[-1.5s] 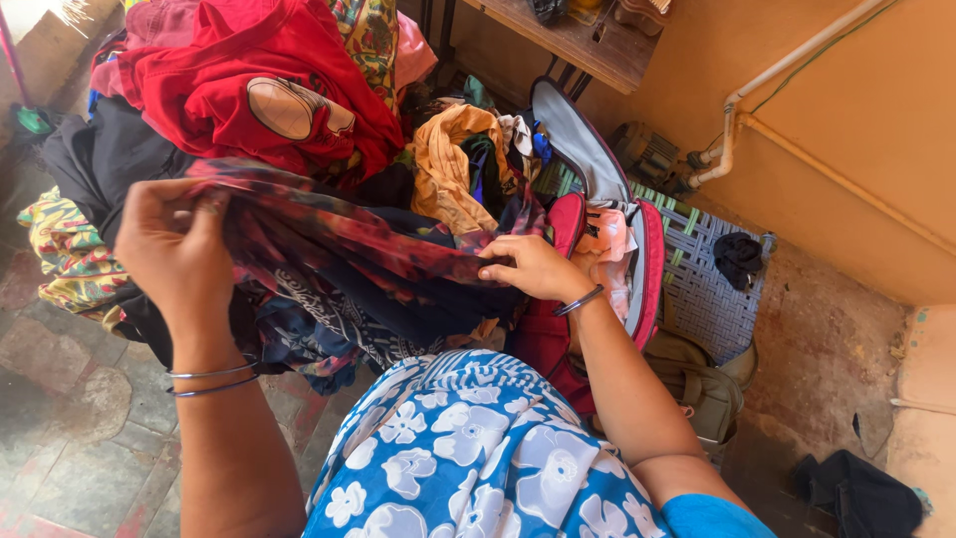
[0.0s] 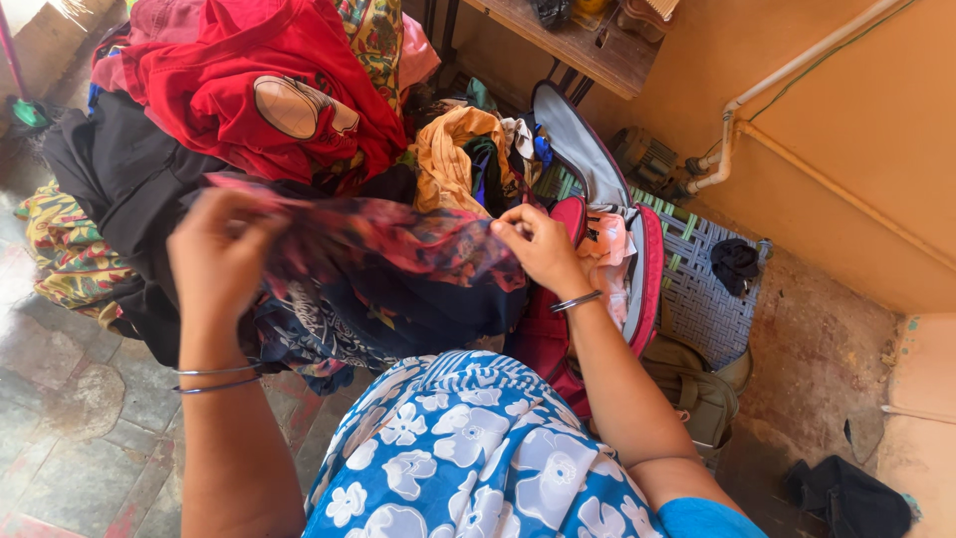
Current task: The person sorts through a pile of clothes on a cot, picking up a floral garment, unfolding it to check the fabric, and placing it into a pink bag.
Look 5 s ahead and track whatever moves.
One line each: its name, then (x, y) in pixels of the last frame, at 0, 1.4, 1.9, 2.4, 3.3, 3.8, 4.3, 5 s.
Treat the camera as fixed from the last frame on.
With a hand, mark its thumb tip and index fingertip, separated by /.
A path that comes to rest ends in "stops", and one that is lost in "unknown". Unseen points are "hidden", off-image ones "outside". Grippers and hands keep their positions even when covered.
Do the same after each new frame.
navy and red floral garment: (381, 269) (363, 262) (325, 262) (288, 279) (269, 276) (268, 281) (294, 284) (358, 261)
left hand: (277, 216)/(263, 207) (262, 197)/(251, 186) (145, 176)/(119, 174) (24, 218)/(23, 200) (20, 241)/(47, 230) (21, 233)/(65, 226) (100, 191)/(99, 192) (282, 166)/(274, 155)
right hand: (493, 227)/(499, 226) (466, 276)/(469, 280) (493, 299)/(492, 293) (544, 297)/(543, 269) (468, 292)/(465, 265) (469, 269)/(467, 248) (410, 278)/(405, 235) (399, 268)/(398, 248)

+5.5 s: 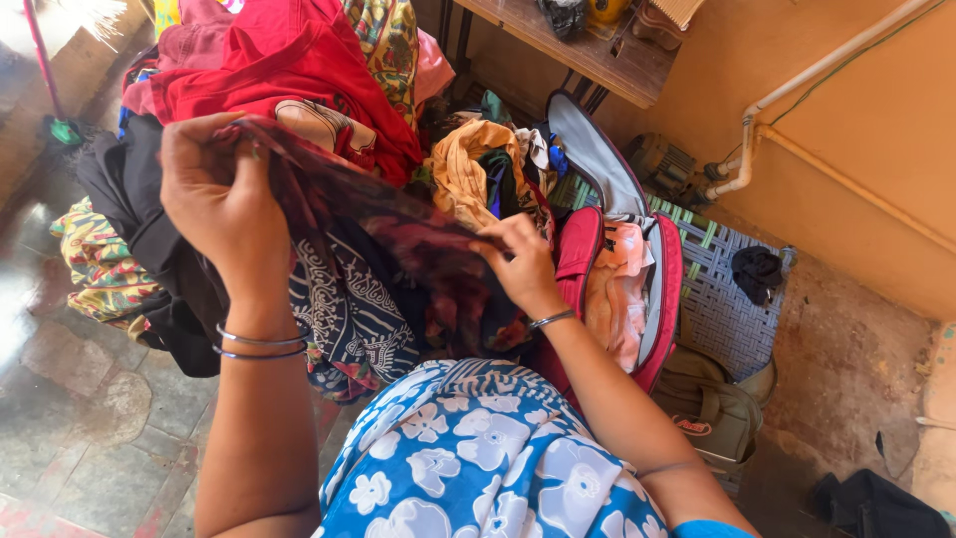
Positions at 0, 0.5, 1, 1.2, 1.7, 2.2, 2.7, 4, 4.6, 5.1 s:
left hand: (251, 130)/(237, 126) (269, 126)/(255, 122) (286, 114)/(276, 112) (303, 106)/(294, 99) (308, 110)/(300, 107) (267, 112)/(256, 113) (268, 115)/(258, 118) (226, 128)/(212, 129) (298, 119)/(284, 115) (330, 131)/(320, 128)
right hand: (478, 242)/(490, 229) (502, 232)/(492, 220) (455, 305)/(440, 297) (432, 300)/(423, 285) (436, 276)/(442, 267) (497, 261)/(500, 252) (497, 259)/(496, 261) (491, 282)/(482, 279) (425, 316)/(426, 294) (458, 270)/(456, 262)

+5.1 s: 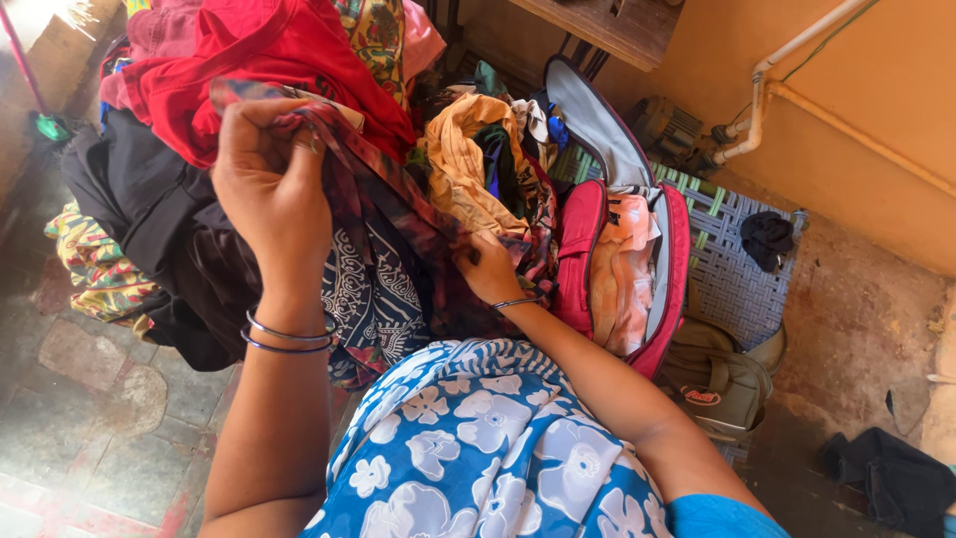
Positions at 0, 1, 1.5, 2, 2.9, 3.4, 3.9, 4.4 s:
navy and red floral garment: (396, 247) (408, 245) (392, 247) (381, 245) (382, 245) (386, 248) (392, 247) (424, 283)
left hand: (310, 117)/(299, 114) (349, 124)/(340, 113) (250, 103)/(235, 103) (213, 108)/(196, 110) (202, 129)/(191, 131) (217, 138)/(206, 139) (239, 137)/(226, 141) (454, 251)/(450, 228)
right hand: (457, 254)/(455, 245) (440, 255)/(438, 245) (476, 248)/(477, 238) (495, 239)/(498, 230) (527, 225)/(529, 218) (535, 212)/(541, 208) (538, 205)/(542, 202) (461, 228)/(459, 227)

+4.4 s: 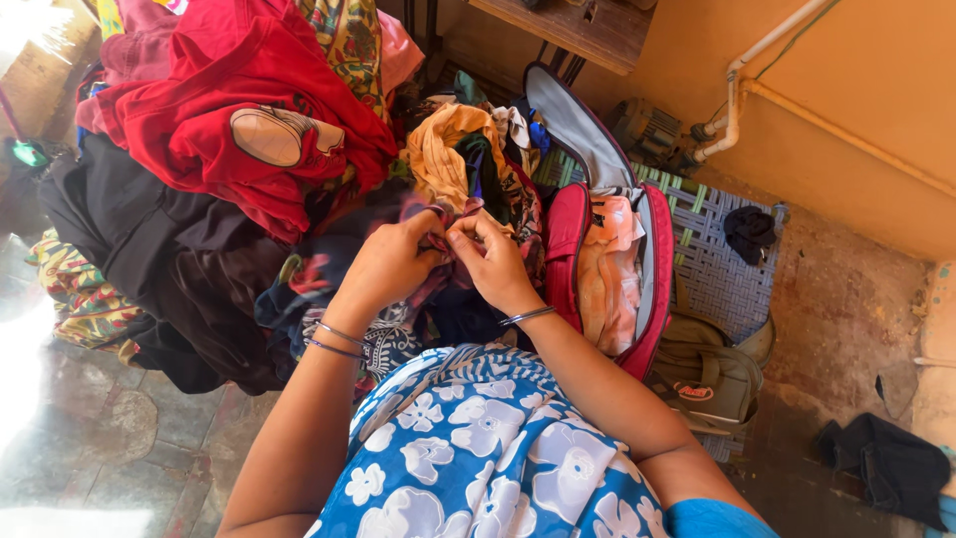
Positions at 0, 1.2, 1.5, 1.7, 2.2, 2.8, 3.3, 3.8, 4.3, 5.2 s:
navy and red floral garment: (418, 291) (385, 257) (340, 251) (318, 245) (311, 277) (384, 233) (382, 247) (318, 260) (313, 261) (468, 268)
left hand: (447, 259)/(442, 236) (282, 167)/(271, 157) (193, 138)/(169, 133) (147, 146)/(113, 144) (208, 250)/(168, 256) (170, 162)/(135, 174) (240, 154)/(208, 152) (57, 250)/(75, 235) (51, 236)/(103, 219) (484, 228)/(478, 217)
right hand: (454, 235)/(451, 234) (487, 266)/(487, 256) (462, 321)/(456, 315) (463, 322)/(460, 312) (450, 271)/(434, 239) (660, 188)/(648, 181) (520, 253)/(520, 246) (511, 262)/(516, 251) (493, 262)/(496, 257) (539, 239)/(538, 233)

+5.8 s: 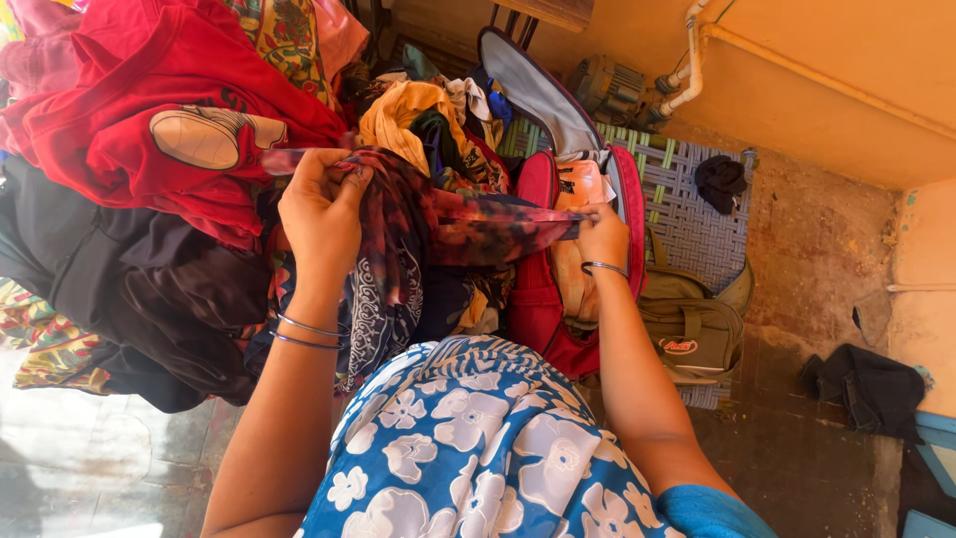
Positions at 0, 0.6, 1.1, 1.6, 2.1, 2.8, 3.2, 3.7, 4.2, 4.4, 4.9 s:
navy and red floral garment: (411, 247) (412, 233) (405, 240) (417, 236) (401, 242) (410, 275) (419, 281) (451, 197) (431, 236) (440, 241) (413, 229)
left hand: (363, 169)/(356, 163) (327, 158)/(314, 151) (266, 135)/(254, 136) (275, 147)/(267, 148) (379, 185)/(377, 173) (405, 220)/(411, 197) (419, 246)/(437, 223) (342, 178)/(340, 158) (381, 199)/(371, 194) (373, 193)/(356, 188) (410, 248)/(424, 244)
right hand: (585, 216)/(581, 205) (684, 186)/(681, 179) (689, 236)/(684, 229) (679, 195)/(678, 195) (467, 239)/(478, 185) (431, 279)/(423, 243) (443, 277)/(446, 271) (545, 146)/(553, 129) (513, 234)/(493, 195) (604, 136)/(619, 119) (448, 252)/(459, 227)

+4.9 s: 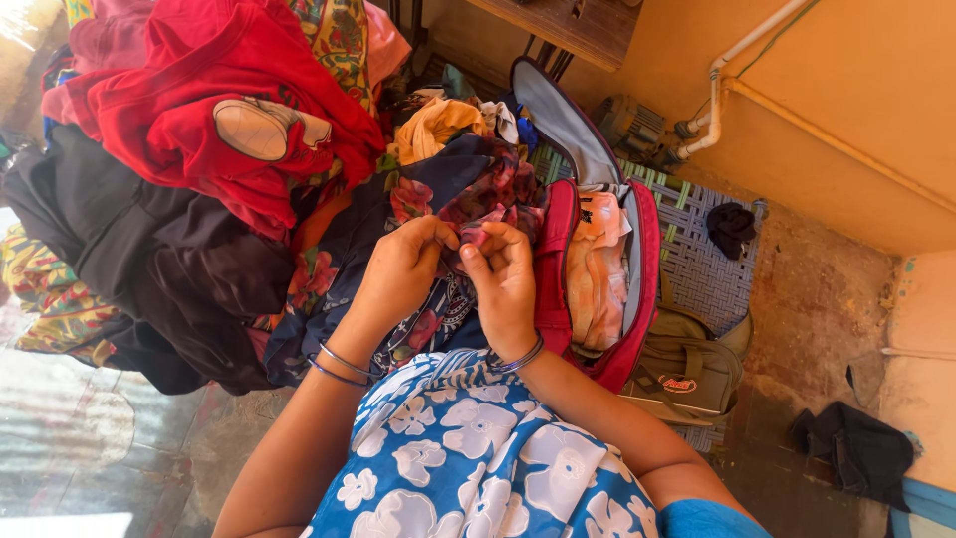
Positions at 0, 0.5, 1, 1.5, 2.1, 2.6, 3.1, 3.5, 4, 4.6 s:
navy and red floral garment: (441, 224) (432, 236) (426, 252) (414, 258) (419, 251) (425, 246) (430, 245) (433, 251) (416, 271) (404, 284)
left hand: (436, 242)/(449, 239) (450, 266)/(440, 253) (411, 302)/(406, 292) (407, 293)/(404, 285) (417, 285)/(416, 275) (424, 282)/(405, 257) (425, 287)/(418, 273) (367, 300)/(363, 291) (258, 384)/(244, 377) (228, 444)/(198, 429)
right hand: (471, 250)/(484, 228) (446, 279)/(463, 262) (428, 296)/(429, 262) (438, 300)/(443, 288) (444, 285)/(442, 278) (435, 278)/(434, 258) (431, 275)/(430, 263) (424, 305)/(423, 291) (444, 305)/(428, 301) (450, 267)/(450, 258)

